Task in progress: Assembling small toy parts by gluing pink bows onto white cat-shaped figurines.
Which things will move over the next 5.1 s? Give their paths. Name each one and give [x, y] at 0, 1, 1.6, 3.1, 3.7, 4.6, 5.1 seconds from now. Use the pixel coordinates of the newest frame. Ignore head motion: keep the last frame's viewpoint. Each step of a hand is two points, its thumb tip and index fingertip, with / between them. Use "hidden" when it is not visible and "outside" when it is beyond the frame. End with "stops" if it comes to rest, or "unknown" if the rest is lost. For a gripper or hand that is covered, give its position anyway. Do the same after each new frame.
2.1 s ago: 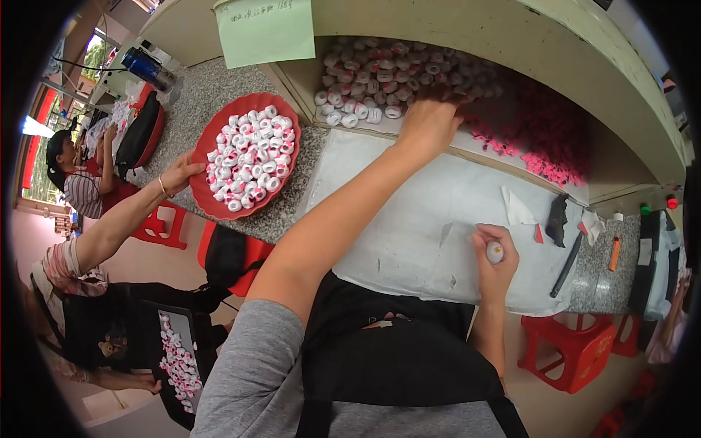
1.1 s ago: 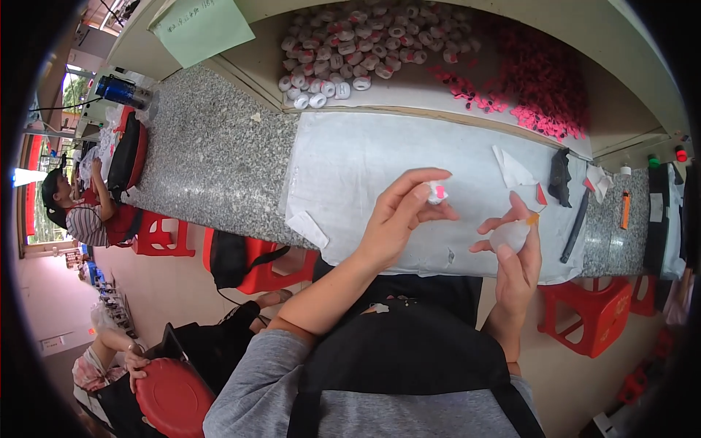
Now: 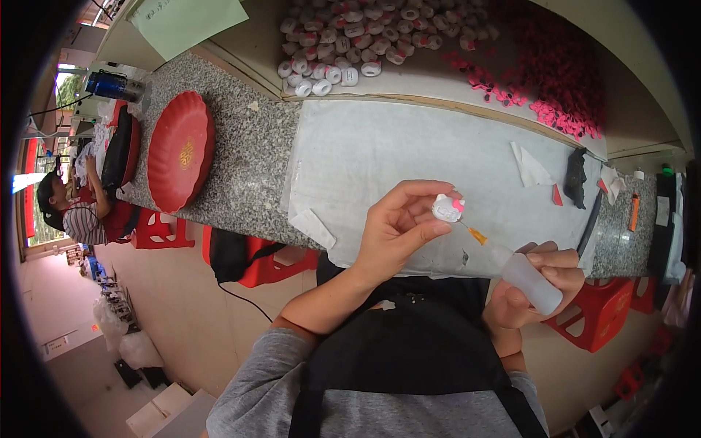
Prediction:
translucent glue bottle with orange needle tip: [528, 280] [473, 280] [472, 285] hidden [431, 163] [446, 188] [428, 205]
white cat-head figurine: [447, 208] [409, 208] [413, 214] [331, 181] [381, 187] [352, 188] [369, 200]
small pink bow piece: hidden hidden hidden hidden [395, 178] [404, 182] [374, 214]
left hand: [448, 229]/[445, 186] [411, 228]/[408, 191] [414, 236]/[414, 197] [339, 198]/[327, 169] [382, 201]/[375, 169] [358, 206]/[349, 174] [369, 215]/[365, 192]
right hand: [501, 296]/[548, 272] [445, 294]/[498, 272] [444, 297]/[495, 279] [462, 65]/[456, 54] [395, 172]/[401, 167] [412, 184]/[419, 182] [389, 214]/[395, 208]

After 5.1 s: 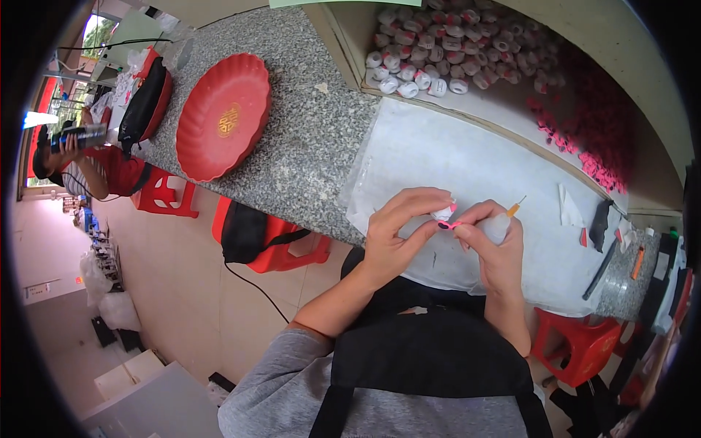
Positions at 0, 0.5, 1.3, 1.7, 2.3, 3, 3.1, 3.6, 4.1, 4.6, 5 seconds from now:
translucent glue bottle with orange needle tip: [497, 227] [486, 230] [482, 236] [482, 230] [481, 227] [499, 221] [506, 217] [498, 216] [494, 230] [495, 226] [502, 224]
white cat-head figurine: [442, 211] [435, 213] [444, 234] [444, 229] [445, 219] [469, 212] [478, 207] [469, 205] [465, 228] [463, 218] [469, 222]
small pink bow piece: [446, 226] [441, 221] [449, 242] [448, 236] [445, 227] [467, 217] [475, 212] [463, 211] [461, 236] [458, 232] [455, 229]
left hand: [437, 225]/[443, 204] [429, 227]/[433, 197] [437, 246]/[445, 225] [433, 240]/[442, 219] [435, 232]/[444, 210] [352, 167]/[330, 123] [266, 143]/[249, 120] [382, 207]/[376, 176] [454, 238]/[464, 219] [458, 232]/[466, 210] [461, 230]/[471, 213]
right hand: [461, 228]/[466, 224] [447, 229]/[461, 212] [441, 253]/[455, 225] [441, 244]/[451, 218] [447, 233]/[450, 209] [468, 225]/[475, 202] [478, 222]/[483, 198] [468, 220]/[472, 194] [464, 241]/[468, 219] [466, 227]/[465, 207] [474, 221]/[482, 200]

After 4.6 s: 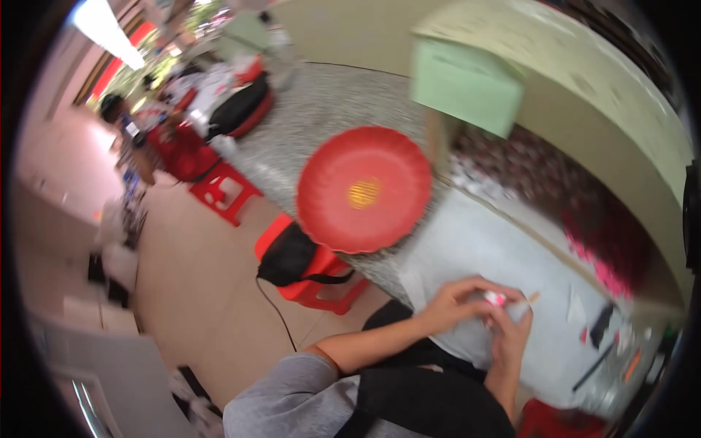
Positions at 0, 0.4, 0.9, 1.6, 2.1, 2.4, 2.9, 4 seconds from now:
translucent glue bottle with orange needle tip: [516, 311] [521, 312] [507, 309] [571, 335] [568, 336] [557, 330] [535, 315] [520, 350]
white cat-head figurine: [494, 298] [497, 303] [485, 295] [498, 271] [499, 262] [499, 257] [499, 248] [499, 248]
white cat-head figurine: hidden hidden hidden hidden hidden [525, 242] [482, 280] [487, 299]
left hand: [487, 309]/[498, 293] [491, 306]/[501, 296] [476, 303]/[485, 292] [494, 276]/[508, 263] [579, 204]/[584, 195] [530, 256]/[535, 244] [481, 290]/[492, 266] [483, 311]/[492, 284]
right hand: [494, 307]/[496, 292] [500, 304]/[510, 290] [484, 305]/[487, 289] [560, 323]/[563, 313] [555, 325]/[563, 312] [549, 339]/[560, 321] [529, 324]/[539, 304] [494, 358]/[532, 349]

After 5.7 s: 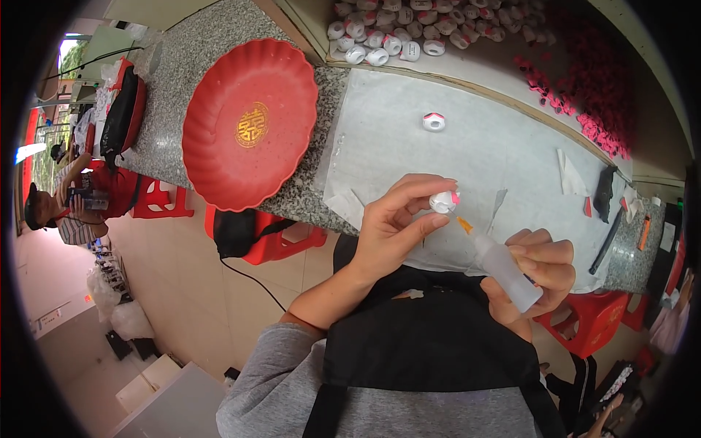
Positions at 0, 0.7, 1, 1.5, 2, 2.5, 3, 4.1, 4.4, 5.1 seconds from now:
translucent glue bottle with orange needle tip: [505, 272] [539, 73] [550, 74] [498, 196] [505, 212] [498, 217] [493, 220] [489, 228] [491, 222] [490, 219]
white cat-head figurine: [444, 201] [400, 174] [412, 174] [444, 198] [442, 207] [446, 203] [440, 210] [448, 228] [450, 216] [451, 211]
small pink bow piece: hidden hidden hidden [462, 192] [459, 214] hidden hidden hidden hidden hidden
small pink bow piece: hidden hidden hidden hidden [459, 214] [446, 218] [443, 219] [451, 236] [452, 225] [451, 220]
left hand: [444, 221]/[448, 183] [399, 191]/[394, 150] [410, 192]/[407, 149] [441, 217]/[441, 176] [435, 224]/[443, 180] [440, 219]/[445, 193] [438, 227]/[441, 195] [441, 245]/[448, 221] [444, 236]/[453, 205] [441, 226]/[450, 199]
right hand: [476, 283]/[524, 266] [535, 77]/[538, 63] [539, 77]/[538, 61] [463, 199]/[471, 188] [470, 214]/[476, 209] [462, 223]/[467, 217] [455, 226]/[467, 208] [449, 243]/[456, 216] [451, 234]/[457, 205] [454, 225]/[457, 199]

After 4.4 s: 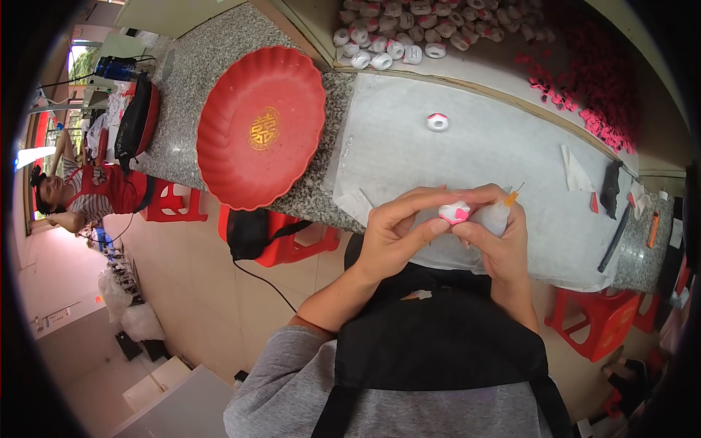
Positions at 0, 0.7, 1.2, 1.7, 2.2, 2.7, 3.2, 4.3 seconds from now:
translucent glue bottle with orange needle tip: [494, 217] [493, 214] [485, 209] [481, 207] [583, 185] [472, 217] [577, 213] [479, 216]
white cat-head figurine: [453, 212] [455, 207] [445, 201] [441, 206] [417, 183] [423, 181] [414, 188] [437, 207]
small pink bow piece: [456, 221] [455, 216] [447, 210] [444, 214] [425, 191] [425, 189] [426, 187] [437, 213]
folded white tissue: [577, 171] [577, 171] [577, 171] [577, 171] [570, 161] [432, 183] [556, 180] [547, 169]
left hand: [448, 232]/[456, 202] [446, 222]/[453, 195] [439, 215]/[448, 190] [435, 217]/[440, 193] [414, 195]/[412, 172] [427, 199]/[426, 173] [413, 199]/[423, 175] [435, 221]/[435, 197]
right hand: [455, 230]/[461, 201] [458, 221]/[461, 195] [450, 218]/[454, 191] [442, 220]/[449, 195] [568, 175]/[574, 165] [452, 199]/[453, 189] [558, 197]/[564, 181] [447, 218]/[445, 196]

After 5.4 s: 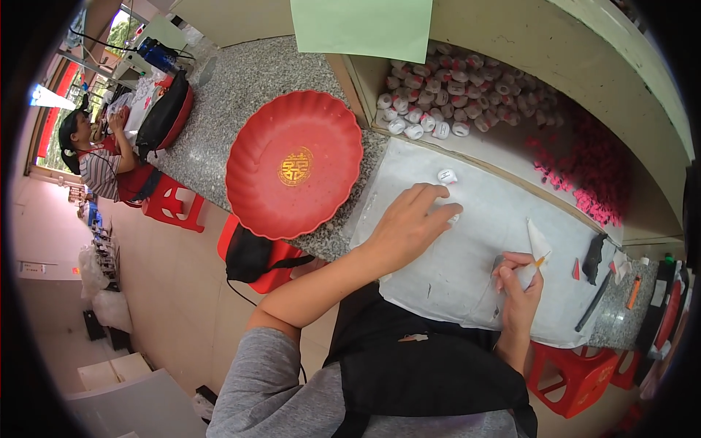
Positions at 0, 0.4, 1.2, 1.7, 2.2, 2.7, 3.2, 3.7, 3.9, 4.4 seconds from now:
translucent glue bottle with orange needle tip: [525, 275] [528, 276] [524, 273] [528, 277] [530, 275] [531, 272] [528, 270] [526, 278] [525, 284] [511, 272]
white cat-head figurine: [453, 217] [448, 218] [438, 221] stops
left hand: [443, 225]/[454, 208] [468, 189]/[471, 160] [389, 363]/[382, 359] [344, 365]/[342, 365] [336, 357]/[353, 361] [430, 349]/[444, 345] [404, 355]/[422, 349] [405, 357]/[416, 347] [382, 364]/[395, 356] [358, 416]/[377, 417]

